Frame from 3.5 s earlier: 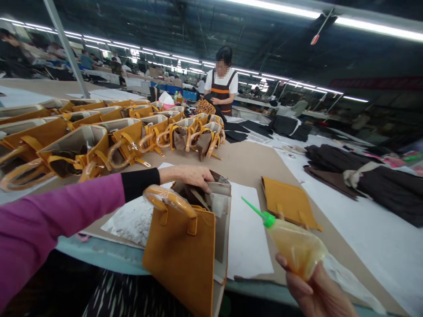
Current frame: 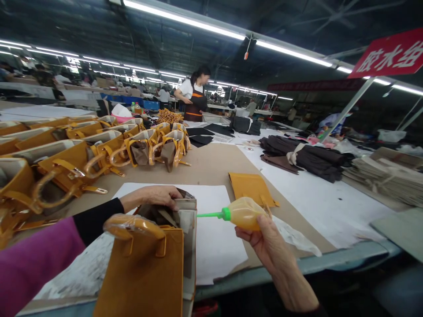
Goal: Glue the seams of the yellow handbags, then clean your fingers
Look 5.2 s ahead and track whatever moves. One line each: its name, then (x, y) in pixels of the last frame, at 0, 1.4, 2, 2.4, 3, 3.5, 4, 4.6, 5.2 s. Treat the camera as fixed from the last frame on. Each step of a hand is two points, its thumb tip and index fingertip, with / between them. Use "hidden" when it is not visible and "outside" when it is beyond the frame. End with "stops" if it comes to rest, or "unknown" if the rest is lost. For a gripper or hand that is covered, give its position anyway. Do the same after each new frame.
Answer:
yellow handbag with brown lining: hidden (152, 262) (153, 261) (152, 260) (151, 262) (152, 263) (152, 262) (149, 256) (164, 222)
glue squeeze bottle with green nozzle: (245, 214) (244, 209) (240, 213) (240, 203) (237, 197) (234, 197) (234, 199) (234, 200) (241, 196)
right hand: (258, 213)/(251, 204) (245, 211)/(245, 201) (243, 213)/(244, 202) (240, 203)/(242, 192) (236, 198)/(242, 186) (234, 200)/(242, 188) (234, 202)/(242, 189) (235, 204)/(242, 190) (243, 198)/(247, 189)

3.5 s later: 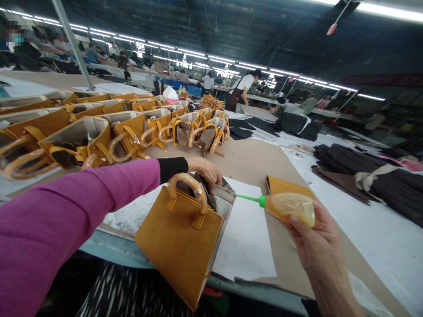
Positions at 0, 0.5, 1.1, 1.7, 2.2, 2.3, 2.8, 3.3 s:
yellow handbag with brown lining: (184, 236) (184, 235) (183, 230) (199, 204) stops
glue squeeze bottle with green nozzle: (288, 207) (287, 209) (288, 211) (298, 209) (285, 200) (283, 200) (283, 202) (279, 207)
left hand: (210, 197)/(212, 198) (210, 198)/(212, 198) (214, 197)/(212, 194) (219, 180)/(220, 182) stops
right hand: (290, 211)/(300, 200) (288, 213)/(301, 201) (290, 216)/(301, 202) (303, 213)/(309, 203) (286, 203)/(299, 193) (284, 204)/(298, 193) (284, 205)/(296, 195) (283, 209)/(290, 201)

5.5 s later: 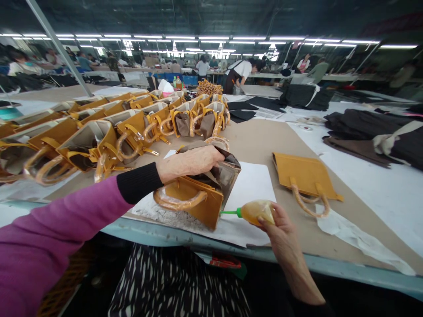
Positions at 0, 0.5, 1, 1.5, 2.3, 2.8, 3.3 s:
yellow handbag with brown lining: hidden hidden (207, 177) (207, 179) (196, 202) (200, 175) (205, 178)
glue squeeze bottle with green nozzle: (257, 212) (276, 187) (267, 187) (258, 199) (256, 209) (271, 198) (266, 189)
right hand: (260, 214)/(264, 203) (279, 189)/(287, 182) (266, 192)/(279, 181) (256, 202)/(265, 192) (257, 210)/(263, 201) (274, 197)/(276, 193) (270, 189)/(273, 187)

